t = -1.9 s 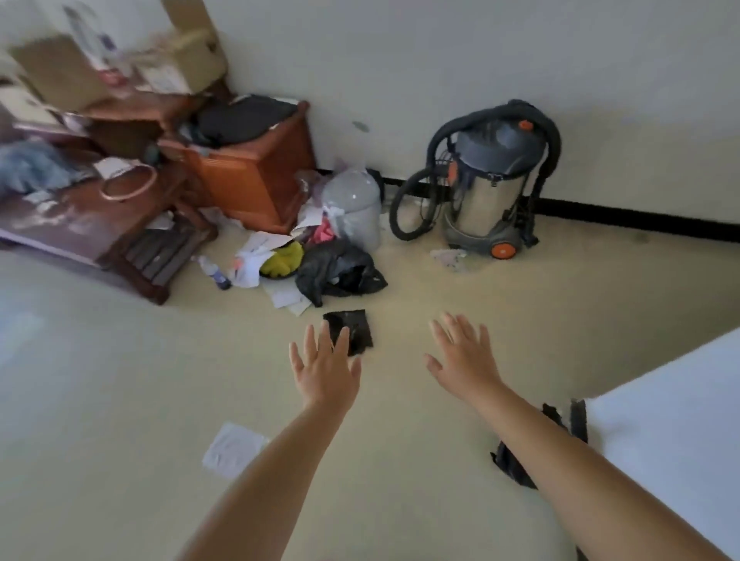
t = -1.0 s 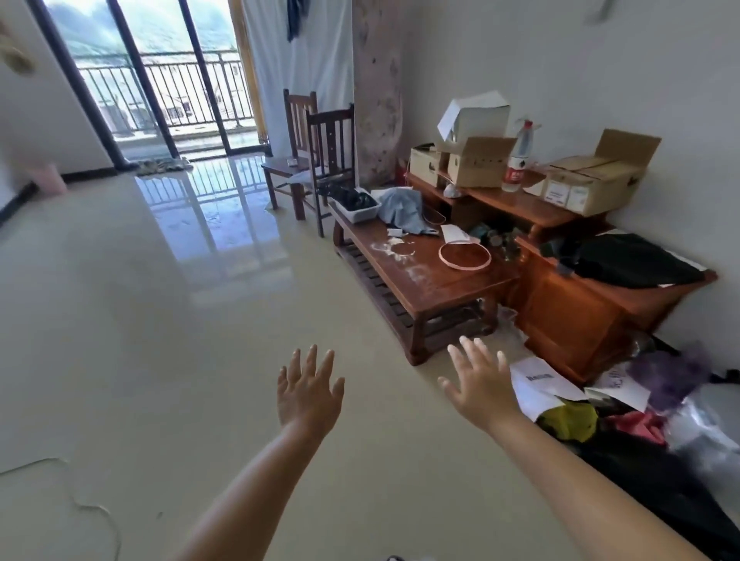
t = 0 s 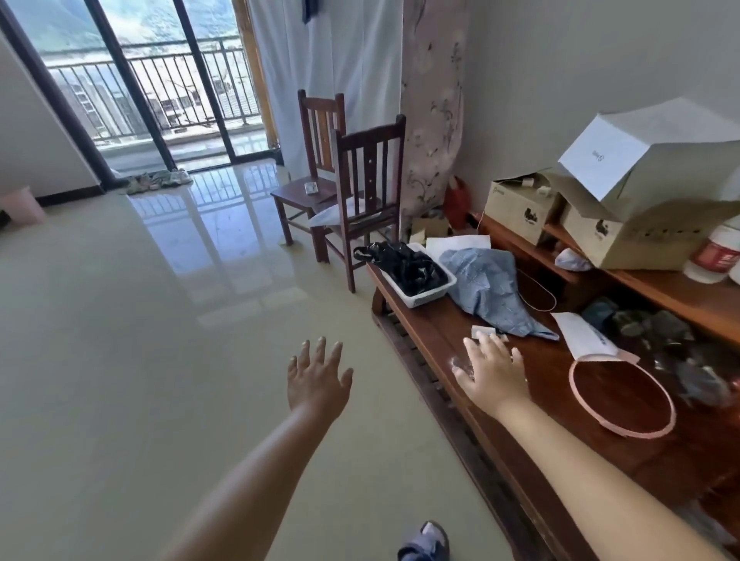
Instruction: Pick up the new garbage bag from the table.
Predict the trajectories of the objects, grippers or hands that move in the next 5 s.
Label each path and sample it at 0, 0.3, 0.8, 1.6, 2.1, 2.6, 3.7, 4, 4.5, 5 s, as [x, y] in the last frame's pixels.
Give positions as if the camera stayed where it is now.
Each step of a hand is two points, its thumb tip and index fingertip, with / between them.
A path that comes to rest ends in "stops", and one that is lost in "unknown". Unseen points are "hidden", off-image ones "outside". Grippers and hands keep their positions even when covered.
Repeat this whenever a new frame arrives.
empty black garbage bag: [405, 266] [405, 266] [405, 266] [403, 267] [409, 252] [406, 266] [393, 241] [378, 222] [264, 196] [190, 196]
left hand: [350, 364]/[337, 335] [358, 268]/[347, 253] [356, 222]/[351, 216] [377, 242]/[374, 240] [392, 243]/[391, 240] [380, 255]/[381, 251] [359, 225]/[357, 227] [341, 208]/[338, 209] [245, 204]/[239, 209] [137, 171]/[131, 176]
right hand: [453, 364]/[466, 338] [438, 273]/[447, 257] [408, 241]/[416, 235] [423, 267]/[420, 271] [443, 243]/[444, 247] [422, 269]/[419, 271] [411, 237]/[410, 239] [386, 207]/[396, 204] [278, 181]/[286, 180] [170, 157]/[172, 158]

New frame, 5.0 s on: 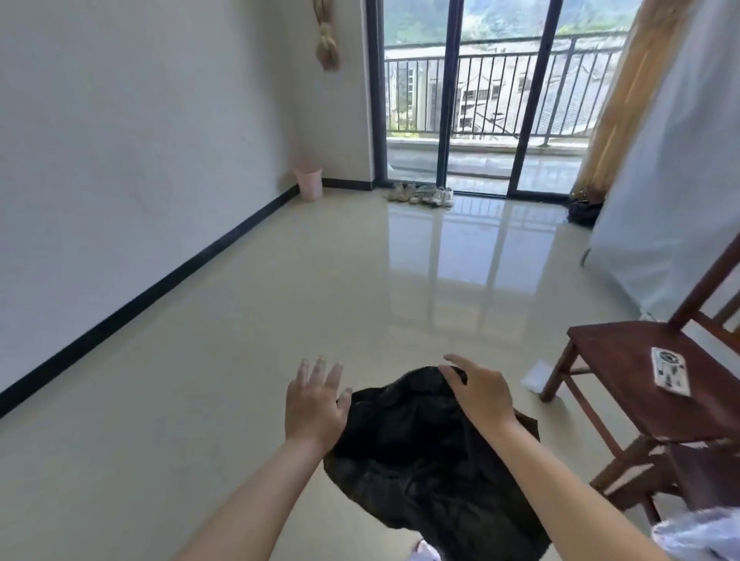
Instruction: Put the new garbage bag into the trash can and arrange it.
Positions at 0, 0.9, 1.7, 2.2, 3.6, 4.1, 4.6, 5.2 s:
empty black garbage bag: [434, 463] [341, 201] [321, 148] [310, 127] [299, 143] [306, 169] [307, 171] [303, 167]
left hand: [349, 388]/[340, 364] [279, 182]/[275, 175] [281, 135]/[279, 133] [280, 117]/[278, 121] [297, 141]/[295, 146] [303, 167]/[302, 165] [301, 173]/[300, 174] [289, 165]/[286, 169]
right hand: [441, 362]/[443, 349] [340, 166]/[347, 171] [320, 125]/[324, 128] [311, 111]/[314, 113] [309, 138]/[309, 140] [314, 159]/[318, 162] [312, 171]/[314, 171] [318, 160]/[317, 161]

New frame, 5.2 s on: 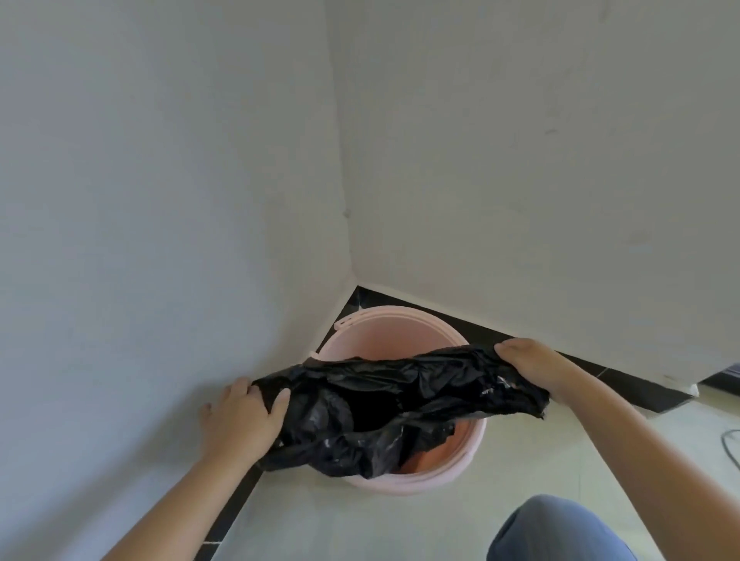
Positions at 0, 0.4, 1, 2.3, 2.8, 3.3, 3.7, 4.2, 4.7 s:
empty black garbage bag: [387, 407] [393, 422] [405, 434] [432, 427] [421, 406] [419, 433] [416, 446] [415, 444] [417, 432]
solid pink trash can: [399, 393] [399, 393] [399, 393] [399, 393] [410, 414] [418, 431] [416, 450] [415, 450] [419, 436]
left hand: [280, 383]/[263, 386] [420, 492]/[408, 439] [346, 496]/[337, 481] [341, 357]/[343, 373] [329, 349]/[340, 341] [322, 377]/[325, 376] [358, 396]/[335, 361] [327, 407]/[324, 392] [334, 416]/[312, 378]
right hand: [490, 344]/[496, 368] [486, 410]/[493, 392] [526, 403]/[523, 403] [488, 355]/[483, 356] [460, 327]/[452, 331] [472, 359]/[464, 369] [468, 406]/[482, 368] [504, 415]/[489, 400] [483, 430]/[501, 384]

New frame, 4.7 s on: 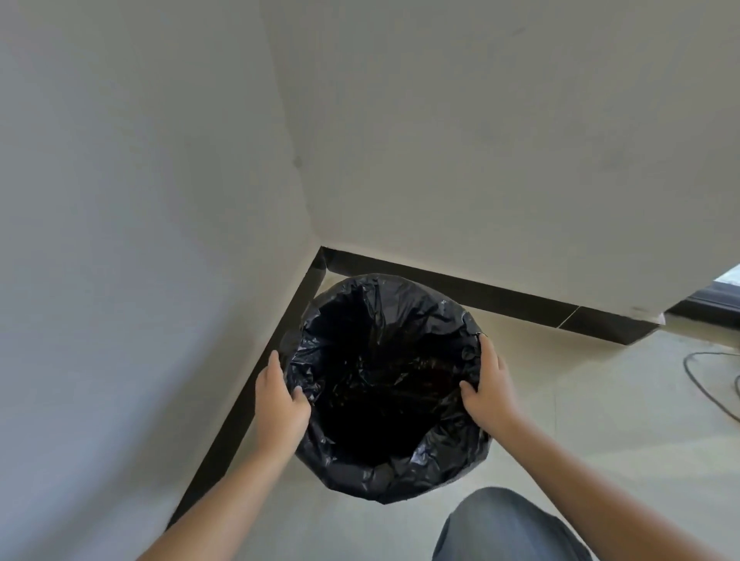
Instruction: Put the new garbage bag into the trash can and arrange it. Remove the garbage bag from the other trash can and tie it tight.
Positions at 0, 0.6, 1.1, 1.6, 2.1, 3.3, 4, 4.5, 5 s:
empty black garbage bag: [387, 387] [382, 312] [374, 300] hidden hidden hidden hidden hidden hidden
solid pink trash can: [387, 392] [382, 321] [373, 306] hidden hidden hidden hidden hidden hidden
left hand: [298, 382]/[270, 344] [336, 329]/[293, 292] [326, 311]/[310, 282] unknown
right hand: [459, 378]/[476, 328] [455, 319]/[475, 289] [449, 306]/[478, 285] unknown

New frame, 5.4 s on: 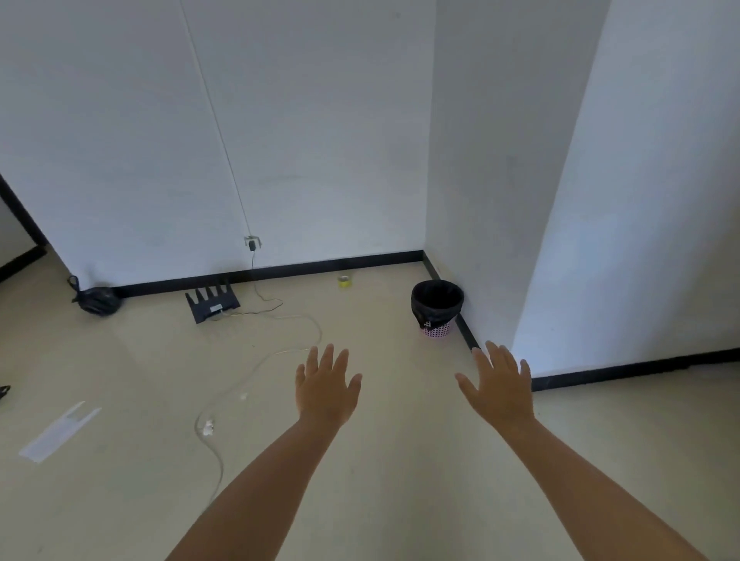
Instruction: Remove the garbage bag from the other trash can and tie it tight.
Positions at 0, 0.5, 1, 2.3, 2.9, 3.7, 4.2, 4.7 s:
black garbage bag with trash: [437, 301] [437, 301] [437, 301] [432, 299] [424, 298] [428, 294] [428, 299] [423, 294]
pink perforated wastebasket: [437, 324] [437, 324] [437, 324] [433, 301] [425, 293] [427, 282] [426, 275] [418, 266]
left hand: [358, 370]/[344, 343] [382, 245]/[372, 236] [388, 212]/[382, 207] [414, 294]/[409, 288] [415, 299]/[403, 292] [416, 297]/[405, 292] [417, 299]/[406, 290] [401, 294]/[394, 298]
right hand: [457, 389]/[476, 387] [451, 258]/[459, 247] [439, 237]/[445, 233] [442, 311]/[450, 307] [451, 296]/[454, 301] [442, 295]/[440, 294] [451, 282]/[450, 286] [425, 283]/[427, 286]

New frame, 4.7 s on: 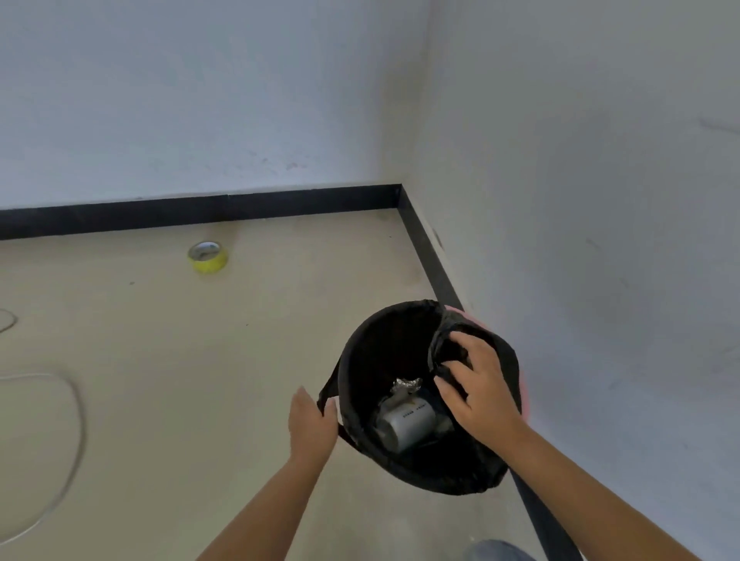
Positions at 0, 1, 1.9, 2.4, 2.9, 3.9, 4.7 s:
black garbage bag with trash: [419, 397] [386, 415] [379, 369] [407, 355] [398, 363] [397, 362] [382, 390]
left hand: [330, 388]/[306, 385] [330, 461]/[303, 457] [294, 291]/[296, 305] [339, 271]/[335, 243] [360, 380]/[337, 306] [354, 306]/[366, 312] [348, 341]/[356, 350]
right hand: [434, 376]/[436, 371] [419, 499]/[427, 459] [424, 346]/[425, 362] [523, 248]/[508, 265] [436, 362]/[467, 289] [464, 316]/[455, 312] [388, 329]/[387, 344]

